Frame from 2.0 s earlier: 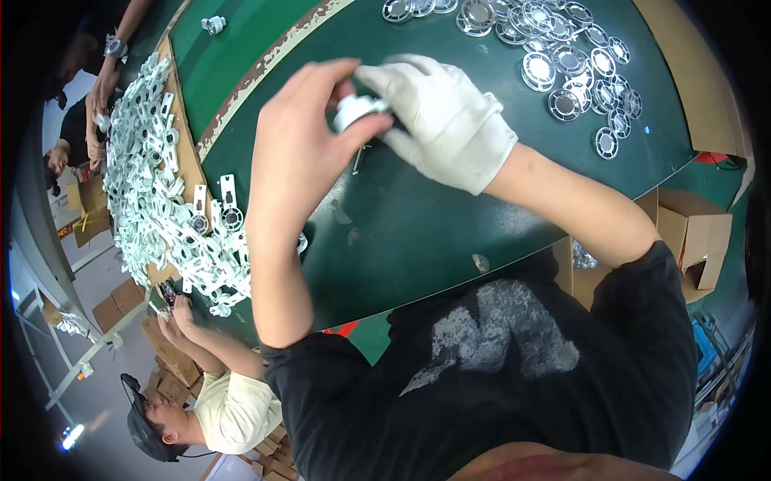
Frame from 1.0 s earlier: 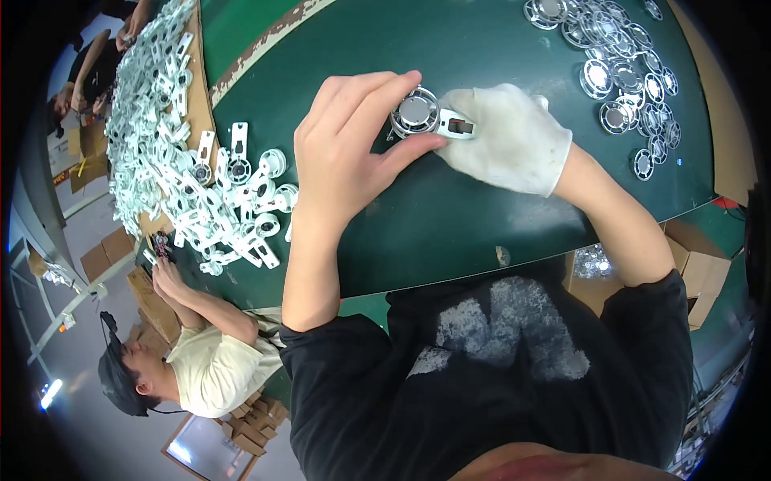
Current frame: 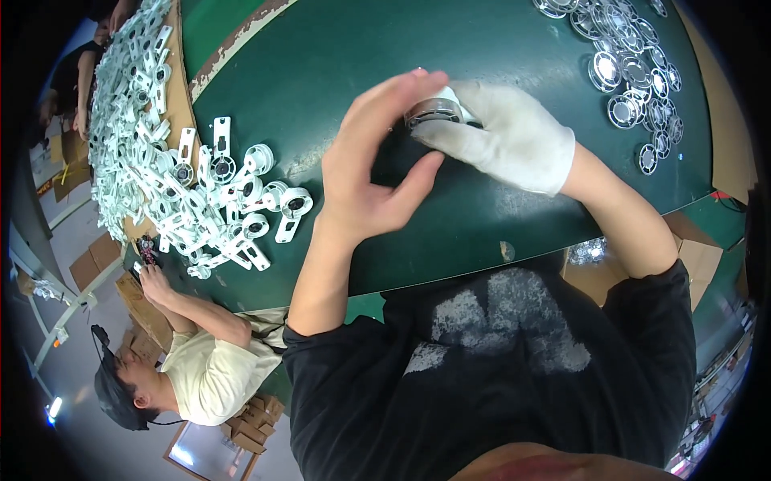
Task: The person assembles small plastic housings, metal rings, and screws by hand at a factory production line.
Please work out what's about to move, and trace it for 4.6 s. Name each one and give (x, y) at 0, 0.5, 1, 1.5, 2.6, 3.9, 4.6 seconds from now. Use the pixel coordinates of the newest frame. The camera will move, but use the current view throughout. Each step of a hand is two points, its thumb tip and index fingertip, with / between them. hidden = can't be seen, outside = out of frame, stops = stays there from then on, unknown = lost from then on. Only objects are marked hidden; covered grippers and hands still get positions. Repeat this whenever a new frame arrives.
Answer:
white plastic fan housing: (443, 103) (423, 144) hidden hidden hidden hidden hidden
round chrome grille ring: (434, 114) (420, 158) hidden hidden hidden hidden hidden
white plastic fan housing: hidden hidden hidden (255, 57) (449, 87) (453, 119) (440, 122)
round chrome grille ring: hidden hidden hidden hidden (425, 87) (429, 124) (431, 138)
left hand: (441, 157)/(421, 82) (440, 162)/(443, 121) (209, 54)/(198, 47) (264, 84)/(247, 71) (426, 67)/(429, 48) (439, 150)/(438, 87) (464, 151)/(457, 96)
right hand: (419, 139)/(425, 128) (426, 161)/(441, 141) (430, 129)/(426, 98) (425, 116)/(415, 119) (446, 90)/(446, 71) (444, 150)/(452, 151) (438, 143)/(443, 120)

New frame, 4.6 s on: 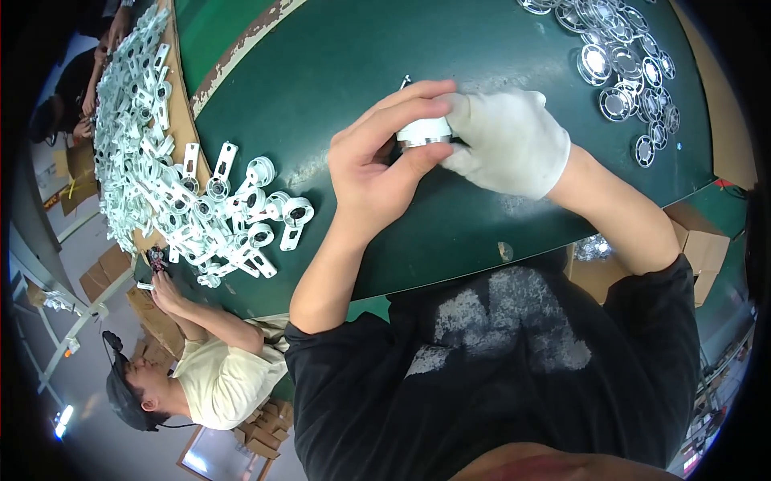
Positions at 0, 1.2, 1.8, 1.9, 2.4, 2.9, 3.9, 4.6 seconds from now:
white plastic fan housing: (426, 130) hidden outside outside outside hidden hidden hidden
white plastic fan housing: hidden hidden (317, 90) (386, 74) (430, 52) (419, 100) (443, 131) (438, 142)
round chrome grille ring: hidden hidden hidden hidden outside (450, 116) (422, 135) hidden
left hand: (457, 154)/(447, 101) (215, 95)/(201, 85) (303, 114)/(298, 95) (381, 80)/(375, 59) outside (399, 102)/(417, 71) (451, 151)/(395, 112) (427, 168)/(423, 99)
right hand: (433, 147)/(437, 124) (435, 113)/(425, 81) (429, 110)/(394, 74) (439, 81)/(399, 42) (458, 65)/(460, 55) (439, 106)/(447, 90) (451, 134)/(442, 103) (452, 148)/(437, 120)

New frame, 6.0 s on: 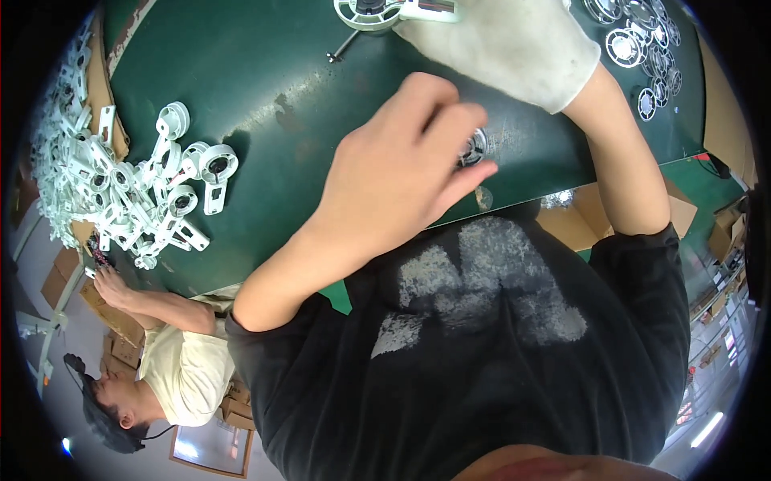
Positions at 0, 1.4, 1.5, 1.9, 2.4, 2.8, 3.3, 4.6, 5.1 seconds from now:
white plastic fan housing: (392, 8) (410, 77) (401, 68) (375, 57) (379, 65) (376, 68) (394, 73) (368, 64) hidden
round chrome grille ring: (470, 147) (373, 83) (363, 77) (286, 65) (288, 68) (296, 73) (350, 75) (366, 79) hidden
left hand: (474, 167)/(471, 123) (399, 106)/(380, 26) (405, 107)/(374, 22) (326, 64)/(308, 21) (357, 78)/(337, 37) (358, 71)/(337, 30) (408, 102)/outside (379, 83)/(385, 32) (135, 22)/(128, 16)
right hand: (400, 3)/(411, 0) (399, 108)/(406, 84) (396, 109)/(408, 98) (383, 86)/(382, 62) (392, 91)/(389, 74) (393, 98)/(394, 79) (405, 108)/(420, 116) (364, 97)/(384, 68) (389, 42)/(377, 20)

